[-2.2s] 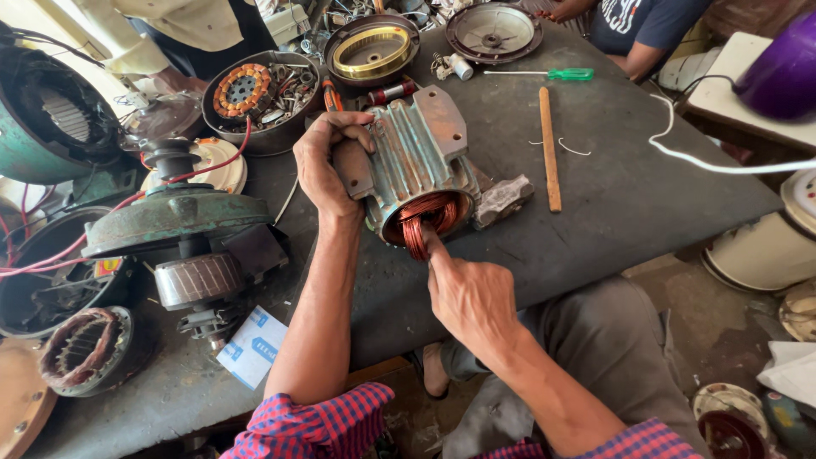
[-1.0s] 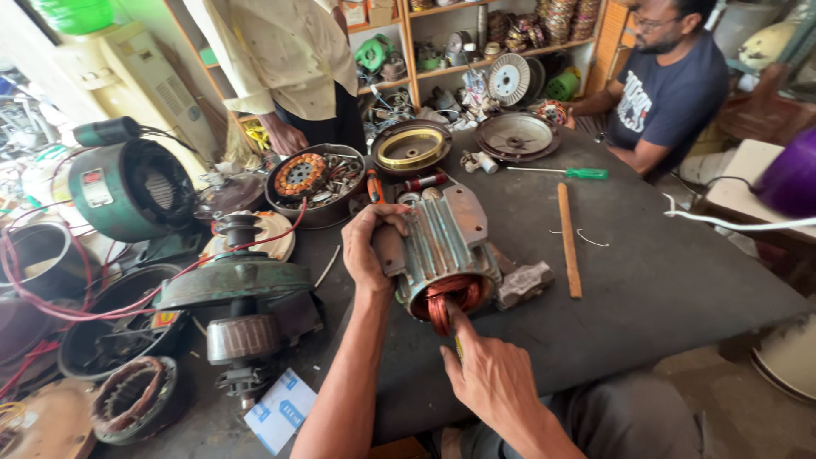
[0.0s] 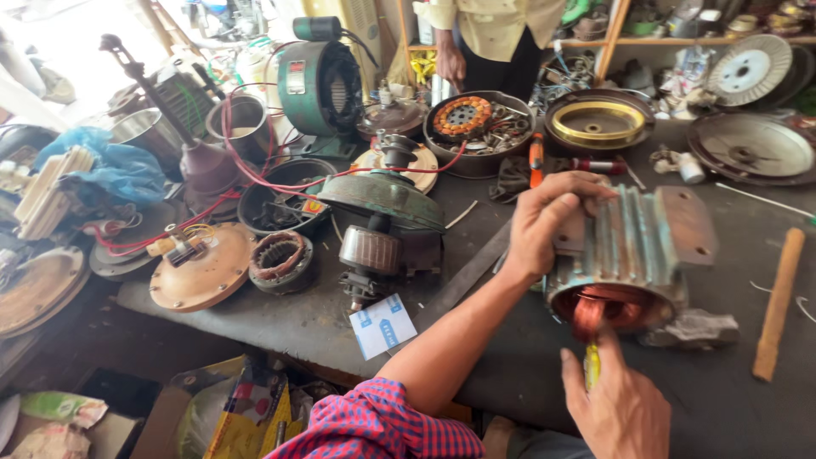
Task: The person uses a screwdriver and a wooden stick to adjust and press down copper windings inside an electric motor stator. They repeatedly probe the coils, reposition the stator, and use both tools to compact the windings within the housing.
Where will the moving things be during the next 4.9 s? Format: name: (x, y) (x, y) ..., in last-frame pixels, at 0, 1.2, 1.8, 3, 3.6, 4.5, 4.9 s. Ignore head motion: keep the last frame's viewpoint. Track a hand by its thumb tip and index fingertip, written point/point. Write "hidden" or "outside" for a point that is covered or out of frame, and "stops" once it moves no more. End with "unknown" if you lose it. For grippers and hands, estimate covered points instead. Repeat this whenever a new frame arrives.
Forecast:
ribbed motor stator with copper windings: (621, 255) (614, 244) (610, 238) (613, 239) (604, 236) stops
thin white insulation strip: hidden hidden hidden hidden hidden (320, 44) (332, 62)
left hand: (571, 202)/(599, 197) (444, 230)/(445, 190) (349, 227)/(360, 217) (323, 221)/(329, 217) (260, 30)/(243, 25) (283, 27)/(269, 23) (304, 43)/(290, 41)
right hand: (566, 353)/(600, 318) (584, 278)/(621, 225) (585, 272)/(619, 223) (575, 269)/(607, 219) (563, 270)/(599, 223) stops

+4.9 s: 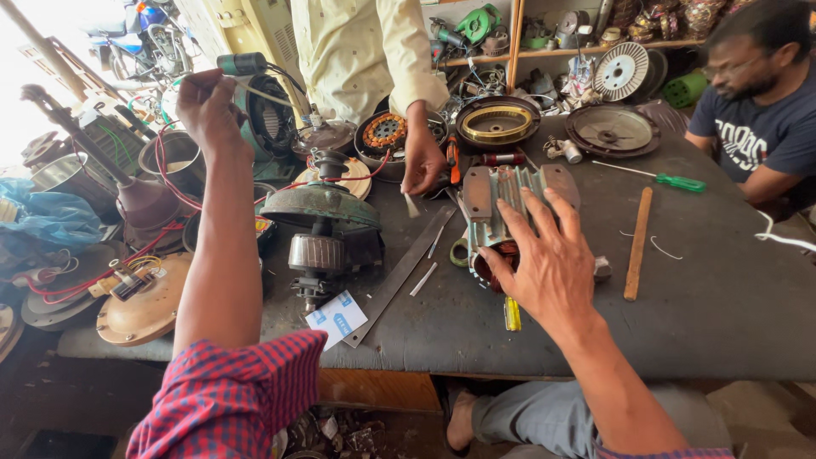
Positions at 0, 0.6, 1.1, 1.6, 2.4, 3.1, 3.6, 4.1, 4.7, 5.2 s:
ribbed motor stator with copper windings: (510, 217) (511, 215) (510, 215) (510, 221) (499, 218) (498, 214) (496, 213) (498, 213) (497, 213) (491, 215)
yellow-handled screwdriver: (513, 311) (513, 311) (513, 311) (513, 311) (500, 287) (497, 271) (497, 273) (502, 291) (623, 259) (605, 249)
thin white insulation strip: (261, 93) (361, 150) (387, 182) (420, 222) hidden hidden hidden hidden hidden hidden
left hand: (231, 78)/(217, 77) (358, 156)/(364, 140) (458, 195)/(449, 157) (481, 195)/(487, 151) (458, 201)/(465, 152) (455, 200)/(463, 150) (451, 200)/(459, 149) (453, 201)/(462, 150) (451, 199)/(457, 147) (444, 202)/(451, 150)
right hand: (485, 250)/(505, 203) (487, 249)/(506, 201) (489, 247)/(506, 203) (547, 237)/(547, 197) (481, 321)/(498, 283) (491, 300)/(497, 267) (479, 301)/(498, 265) (491, 325)/(503, 285) (618, 288)/(614, 256) (582, 275)/(578, 268)

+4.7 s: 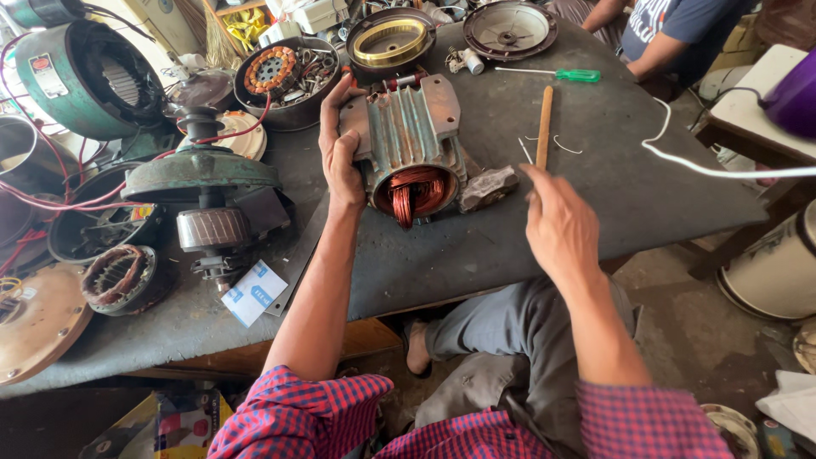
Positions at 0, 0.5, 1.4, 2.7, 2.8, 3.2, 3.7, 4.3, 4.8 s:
ribbed motor stator with copper windings: (407, 144) (401, 148) (396, 151) (432, 142) (432, 143) (422, 160) (402, 181) (395, 184) (374, 220)
yellow-handled screwdriver: (532, 166) (513, 161) stops
left hand: (354, 139)/(348, 77) (348, 143)/(342, 82) (358, 141)/(319, 80) (405, 113)/(367, 63) (402, 112)/(371, 61) (403, 117)/(405, 54) (398, 151)/(444, 89) (400, 151)/(428, 92) (359, 203)/(353, 115)
right hand: (534, 195)/(527, 164) (500, 190)/(496, 184) (442, 100)/(425, 86) (475, 118)/(474, 100) (474, 131)/(476, 109) (449, 213)/(474, 151) (392, 324)/(398, 254) (491, 184)/(472, 156) (457, 218)/(446, 183)

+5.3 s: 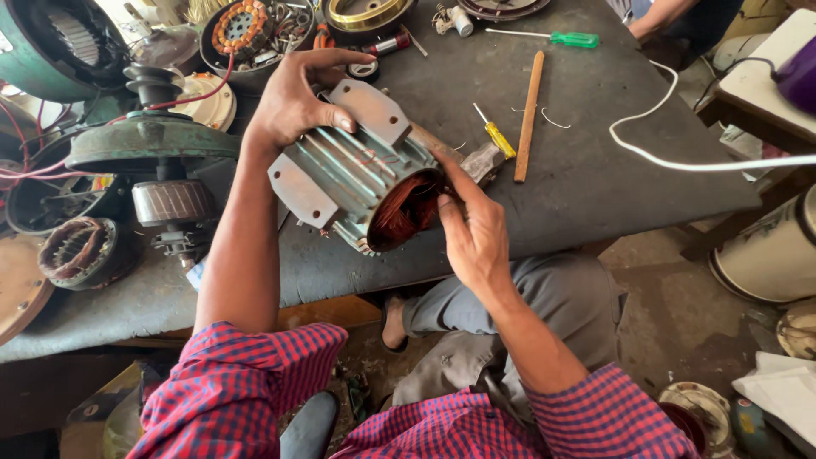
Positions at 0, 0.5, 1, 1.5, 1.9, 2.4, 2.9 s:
ribbed motor stator with copper windings: (360, 168) (356, 157) (349, 161) (346, 160) (357, 149) (371, 140) (378, 130)
left hand: (355, 133)/(362, 61) (360, 121)/(371, 53) (347, 129)/(361, 61) (345, 128)/(361, 60) (361, 113)/(374, 55) (385, 94)/(395, 51) (392, 78)/(401, 46)
right hand: (444, 195)/(442, 151) (450, 220)/(444, 193) (430, 213)/(423, 195) (401, 233)/(407, 195) (397, 213)/(408, 197) (409, 197)/(424, 186) (414, 181)/(424, 175)

